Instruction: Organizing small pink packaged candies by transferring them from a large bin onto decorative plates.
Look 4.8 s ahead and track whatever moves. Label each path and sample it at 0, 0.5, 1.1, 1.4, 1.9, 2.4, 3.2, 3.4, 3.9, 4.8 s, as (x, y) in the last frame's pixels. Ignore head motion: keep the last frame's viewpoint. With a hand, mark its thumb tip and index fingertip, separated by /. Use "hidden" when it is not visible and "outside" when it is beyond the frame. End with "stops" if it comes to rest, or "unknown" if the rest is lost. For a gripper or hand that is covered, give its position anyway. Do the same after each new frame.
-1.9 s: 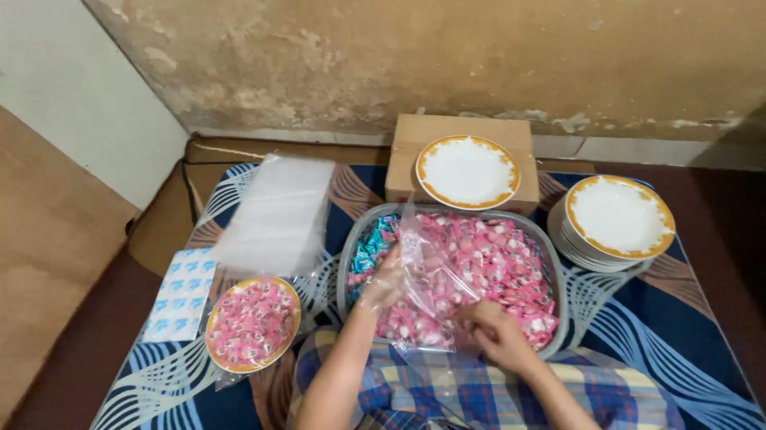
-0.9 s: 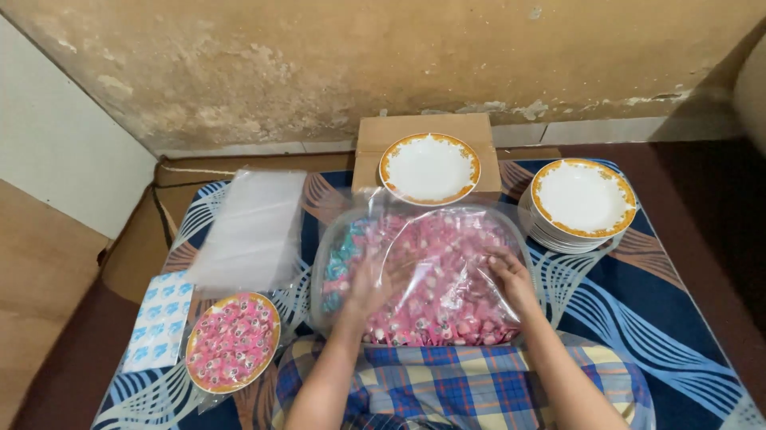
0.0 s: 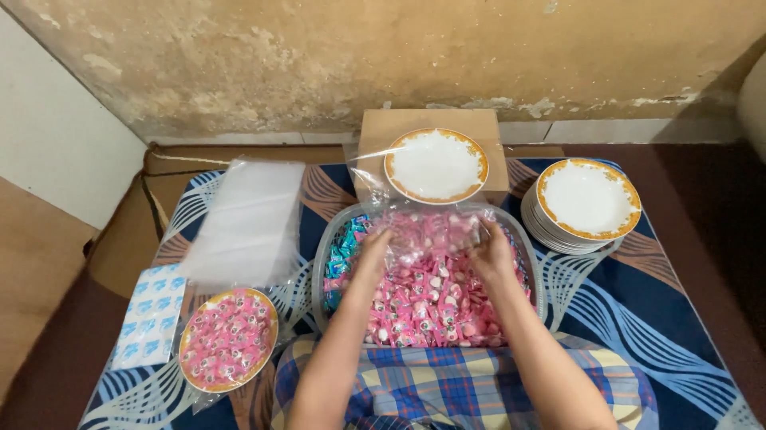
clear plastic bag: (419, 203) (430, 169) (418, 161) (419, 156) (438, 159) (433, 159) (434, 158) (435, 149) (439, 155) (439, 155)
white plate with gold rim: (437, 166) (437, 166) (436, 163) (461, 211) (487, 277) (478, 272) (461, 237) (452, 209) (449, 188) (448, 176)
left hand: (394, 234)/(391, 234) (391, 205)/(386, 194) (373, 178)/(373, 188) (378, 177)/(378, 190) (413, 190)/(412, 196) (412, 204)/(409, 210) (413, 205)/(413, 209) (396, 175)/(410, 191) (396, 174)/(391, 169) (420, 278)/(419, 265)
right hand: (486, 223)/(482, 218) (504, 188)/(486, 185) (470, 184)/(488, 171) (499, 232)/(503, 217) (520, 261)/(499, 261) (510, 257)/(495, 254) (503, 241)/(494, 232) (492, 225)/(488, 214) (487, 201)/(489, 194) (504, 192)/(500, 193)

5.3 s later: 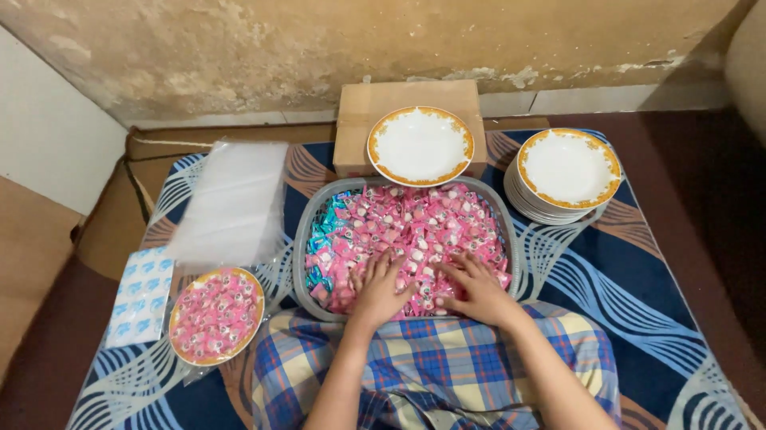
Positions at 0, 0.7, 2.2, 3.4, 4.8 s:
pink wrapped candy: hidden hidden hidden (474, 248) (427, 145)
pink wrapped candy: hidden hidden (378, 256) (376, 256) (385, 219)
left hand: (418, 283)/(407, 256) (422, 262)/(415, 242) (387, 261)/(384, 251) (380, 255)/(377, 247) (390, 220)/(387, 206)
right hand: (433, 304)/(432, 266) (444, 281)/(440, 256) (443, 265)/(441, 253) (461, 250)/(464, 238) (452, 242)/(449, 233)

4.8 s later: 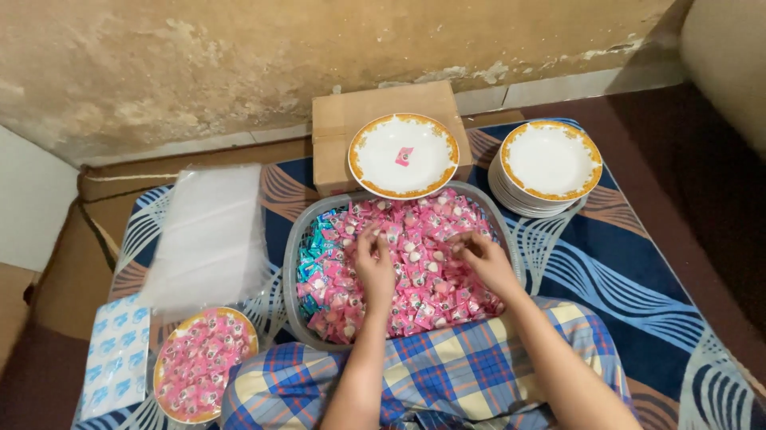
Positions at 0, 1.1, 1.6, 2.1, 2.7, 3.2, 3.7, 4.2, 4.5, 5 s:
pink wrapped candy: (405, 155) (405, 155) (405, 155) (415, 147) (400, 147) stops
pink wrapped candy: (379, 236) (393, 150) (389, 144) (395, 139) (384, 145) stops
left hand: (384, 237)/(379, 222) (404, 170)/(390, 160) (411, 163)/(390, 149) (429, 165)/(414, 145) (418, 171)/(400, 150) (416, 163)/(401, 146) (436, 160)/(409, 143) (399, 188)/(387, 180) (416, 313)/(409, 268) (386, 273)/(383, 253)
right hand: (451, 252)/(446, 242) (449, 254)/(443, 244) (448, 258)/(438, 247) (439, 261)/(433, 250) (438, 261)/(435, 251) (438, 265)/(431, 255) (438, 264)/(431, 252) (451, 251)/(447, 235) (432, 281)/(427, 253) (438, 263)/(444, 245)

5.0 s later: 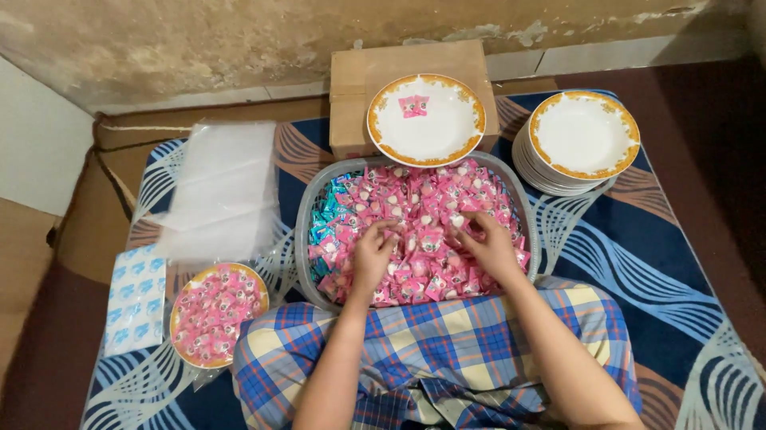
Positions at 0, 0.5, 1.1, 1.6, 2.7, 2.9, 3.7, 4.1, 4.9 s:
pink wrapped candy: (457, 221) (469, 218) (450, 151) (442, 124) (436, 105) stops
pink wrapped candy: (390, 233) (386, 229) (390, 227) (395, 223) (393, 191) (399, 158) (393, 120) (397, 108) (400, 110)
left hand: (398, 241)/(396, 221) (392, 240)/(382, 211) (392, 231)/(392, 218) (393, 232)/(394, 218) (395, 208)/(394, 185) (399, 187)/(397, 161) (425, 147)/(404, 132) (416, 139)/(406, 122) (399, 257)/(403, 239)
right hand: (451, 234)/(459, 217) (465, 219)/(461, 224) (469, 148)/(465, 152) (445, 136)/(442, 128) (483, 151)/(478, 149) (519, 166)/(511, 165) (460, 227)/(450, 214) (454, 234)/(445, 215) (465, 227)/(460, 208)

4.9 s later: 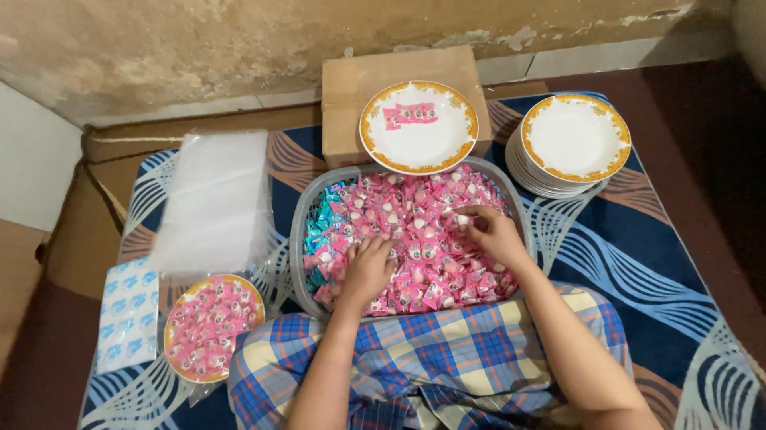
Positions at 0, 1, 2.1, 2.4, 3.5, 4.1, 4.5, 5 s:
pink wrapped candy: (462, 220) (450, 222) (440, 131) (445, 121) (440, 116) stops
pink wrapped candy: hidden (372, 234) (388, 125) (384, 125) (379, 116) stops
left hand: (395, 264)/(399, 245) (384, 242)/(381, 221) (403, 144)/(401, 139) (397, 147)/(393, 137) (368, 194)/(372, 179) (409, 254)/(401, 234) (387, 241)/(385, 229) (387, 236)/(381, 230)
right hand: (461, 232)/(455, 213) (449, 235)/(440, 221) (450, 133)/(440, 131) (439, 147)/(436, 142) (473, 222)/(468, 207) (450, 249)/(439, 220) (456, 233)/(470, 223) (466, 220)/(465, 216)

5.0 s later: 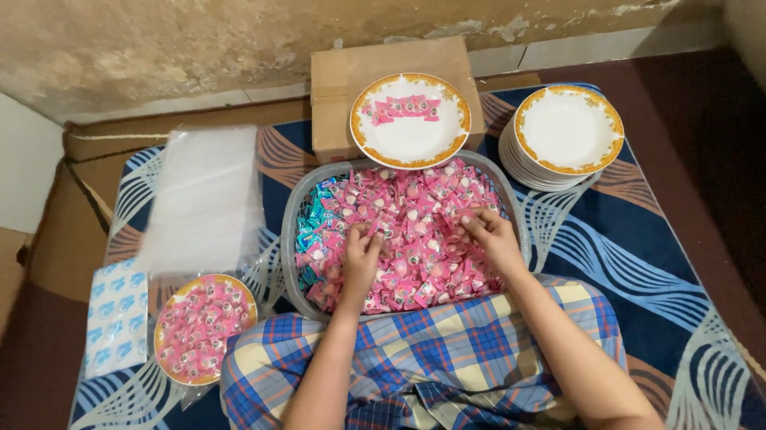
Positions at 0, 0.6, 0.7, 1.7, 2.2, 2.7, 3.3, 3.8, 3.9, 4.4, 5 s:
pink wrapped candy: (462, 220) (455, 223) (462, 219) (417, 136) (415, 131) stops
pink wrapped candy: (372, 233) (385, 230) (389, 228) (399, 138) (401, 131) stops
pink wrapped candy: hidden hidden hidden hidden hidden hidden (392, 242) (391, 239) (389, 237) (388, 239) (378, 231)
left hand: (379, 234)/(374, 228) (382, 236)/(380, 224) (388, 236)/(382, 227) (412, 154)/(405, 139) (407, 151)/(402, 134) (415, 281)/(405, 242) (406, 253)/(402, 233) (390, 249)/(400, 230) (391, 247)/(394, 223) (392, 247)/(392, 226) (382, 240)/(370, 227)
right hand: (459, 217)/(458, 213) (458, 227)/(453, 213) (463, 222)/(460, 212) (427, 152)/(415, 135) (430, 158)/(416, 141) (439, 271)/(431, 230) (431, 240)/(431, 218) (446, 247)/(436, 211) (444, 245)/(437, 212) (455, 237)/(445, 224) (443, 233)/(437, 215)

